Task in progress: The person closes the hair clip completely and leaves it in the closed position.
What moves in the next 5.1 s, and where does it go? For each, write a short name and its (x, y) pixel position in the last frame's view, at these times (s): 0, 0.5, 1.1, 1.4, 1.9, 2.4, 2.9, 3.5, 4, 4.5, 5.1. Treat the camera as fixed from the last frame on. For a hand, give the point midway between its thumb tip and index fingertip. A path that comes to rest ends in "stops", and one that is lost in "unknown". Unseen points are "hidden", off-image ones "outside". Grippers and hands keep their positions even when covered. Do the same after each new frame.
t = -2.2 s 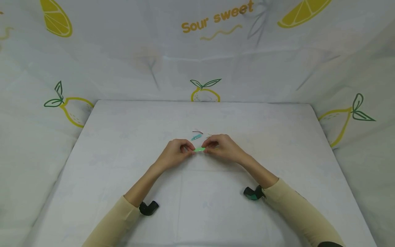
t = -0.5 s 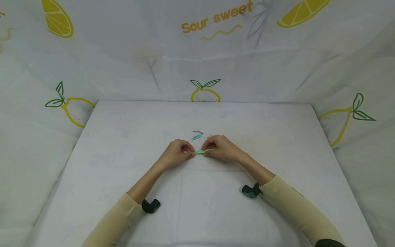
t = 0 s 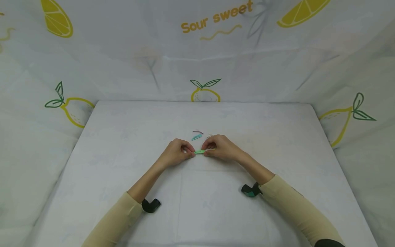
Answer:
left hand: (198, 155) (198, 155) (198, 155) (199, 155) (199, 155) (199, 154) (197, 146) (195, 135) (196, 131) (199, 131) (199, 130)
right hand: (208, 153) (207, 154) (207, 154) (207, 154) (206, 153) (204, 149) (205, 142) (206, 132) stops

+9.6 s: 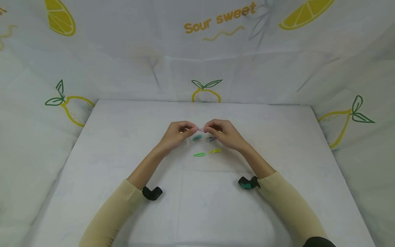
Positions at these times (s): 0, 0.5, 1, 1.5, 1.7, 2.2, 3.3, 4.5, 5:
pink snap hair clip: (201, 129) (201, 132) (202, 135) (202, 134) (202, 135) (201, 138) (199, 143) (198, 147) (197, 148)
left hand: (202, 130) (202, 133) (203, 136) (202, 137) (202, 138) (200, 141) (197, 145) (197, 149) (196, 150)
right hand: (209, 130) (210, 133) (211, 134) (211, 136) (211, 137) (210, 140) (208, 145) (207, 149) (206, 150)

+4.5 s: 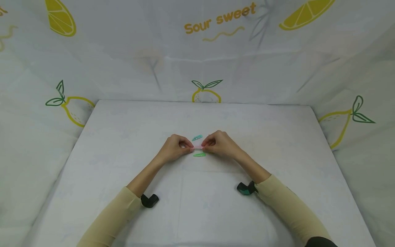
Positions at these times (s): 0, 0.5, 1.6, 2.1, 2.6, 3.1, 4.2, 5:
left hand: (197, 150) (197, 150) (196, 151) (196, 151) (196, 150) (196, 149) (197, 140) (197, 138)
right hand: (207, 149) (206, 150) (206, 150) (206, 150) (205, 149) (204, 148) (202, 138) (202, 133)

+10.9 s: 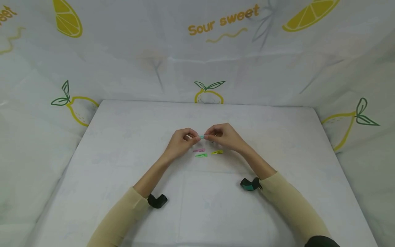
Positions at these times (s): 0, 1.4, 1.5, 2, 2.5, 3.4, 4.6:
light blue snap hair clip: (202, 137) (203, 140) (203, 140) (204, 141) (207, 142) (211, 141) (215, 144)
left hand: (204, 140) (205, 144) (205, 144) (205, 144) (207, 146) (210, 145) (214, 147)
right hand: (210, 138) (211, 142) (212, 142) (212, 142) (215, 143) (221, 144) (226, 145)

